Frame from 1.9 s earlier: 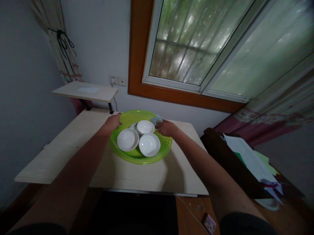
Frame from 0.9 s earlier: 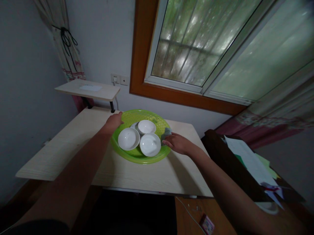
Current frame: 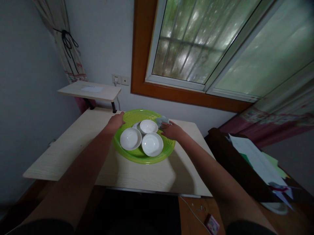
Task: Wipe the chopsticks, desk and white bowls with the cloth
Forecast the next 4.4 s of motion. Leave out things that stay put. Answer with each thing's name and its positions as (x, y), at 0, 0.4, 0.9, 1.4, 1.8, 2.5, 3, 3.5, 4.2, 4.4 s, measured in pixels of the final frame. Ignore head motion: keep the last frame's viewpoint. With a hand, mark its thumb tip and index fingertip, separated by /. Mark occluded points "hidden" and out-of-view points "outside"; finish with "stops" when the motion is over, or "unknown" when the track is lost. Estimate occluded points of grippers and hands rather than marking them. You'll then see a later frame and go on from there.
gray-blue cloth: (162, 121) (169, 134) (164, 122) (159, 118) (167, 125) (169, 129) (164, 122) (169, 125) (170, 135) (170, 132)
right hand: (161, 133)/(160, 132) (163, 144)/(169, 148) (162, 132)/(160, 131) (159, 128)/(157, 126) (164, 132)/(167, 133) (164, 139)/(165, 141) (162, 128)/(160, 128) (163, 135)/(165, 135) (166, 146)/(168, 147) (164, 142)/(168, 147)

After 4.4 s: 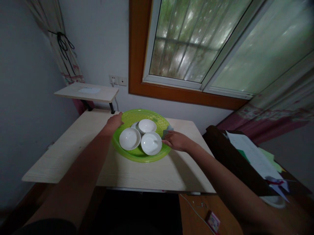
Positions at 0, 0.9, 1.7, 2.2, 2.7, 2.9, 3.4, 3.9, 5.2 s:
gray-blue cloth: (168, 131) (164, 126) (161, 122) (160, 120) (164, 125) (166, 133) (165, 129) (159, 120) (168, 131)
right hand: (162, 141)/(166, 146) (159, 134)/(162, 136) unknown

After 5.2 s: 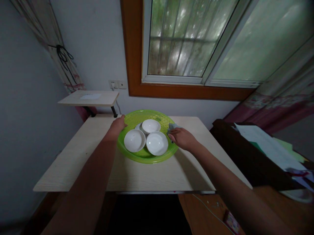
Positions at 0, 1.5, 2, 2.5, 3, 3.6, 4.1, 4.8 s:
small white bowl: (151, 127) (151, 127) (151, 127) (151, 126) (146, 125) (146, 124) stops
left hand: (125, 126)/(124, 119) (126, 126)/(124, 119) (126, 122)/(126, 116) (144, 124)/(142, 126) (138, 126)/(139, 126) (143, 120)/(143, 121) (151, 133)/(151, 134) (149, 129)/(149, 129)

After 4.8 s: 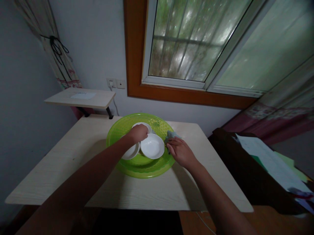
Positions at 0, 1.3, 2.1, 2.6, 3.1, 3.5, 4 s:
gray-blue cloth: (170, 137) (170, 137) (169, 136) (162, 130) (165, 137) (169, 145) (168, 141)
wide white bowl: (152, 146) (153, 152) stops
left hand: (146, 135)/(146, 136) (147, 141)/(149, 139) (121, 129)/(120, 123) stops
right hand: (167, 145)/(165, 147) (167, 145)/(166, 147) (166, 145)/(169, 149) (162, 138)/(163, 140) unknown

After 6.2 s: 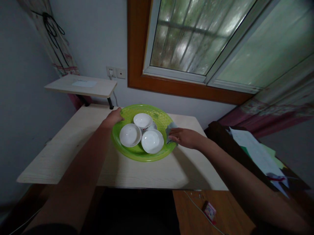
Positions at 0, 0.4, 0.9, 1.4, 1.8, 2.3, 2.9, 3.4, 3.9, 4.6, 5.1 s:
gray-blue cloth: (171, 131) (169, 125) (160, 115) (171, 125) (172, 134) (172, 137) (172, 136) (171, 133) (158, 121) (168, 125) (168, 144)
right hand: (170, 138)/(169, 141) (169, 129)/(166, 129) (160, 121)/(158, 122) (173, 132)/(170, 131) (174, 140)/(173, 140) (173, 136)/(170, 137) (173, 133)/(171, 133) (173, 136)/(169, 136) (163, 127)/(160, 128) (167, 129)/(169, 131) (166, 145)/(168, 148)

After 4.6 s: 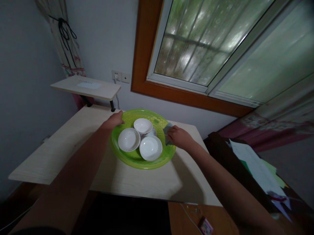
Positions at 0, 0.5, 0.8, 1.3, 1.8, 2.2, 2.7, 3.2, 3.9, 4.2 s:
gray-blue cloth: (168, 132) (166, 152) (165, 138) (156, 121) (170, 137) (169, 149) (166, 130) (165, 128) (166, 143) (160, 133)
right hand: (166, 136)/(168, 139) (164, 153)/(166, 156) (164, 141)/(167, 144) (161, 129)/(156, 128) (169, 144)/(168, 144) (171, 153)/(166, 150) (167, 133)/(166, 135) (166, 130)/(165, 131) (166, 146)/(169, 149) (164, 140)/(162, 141)

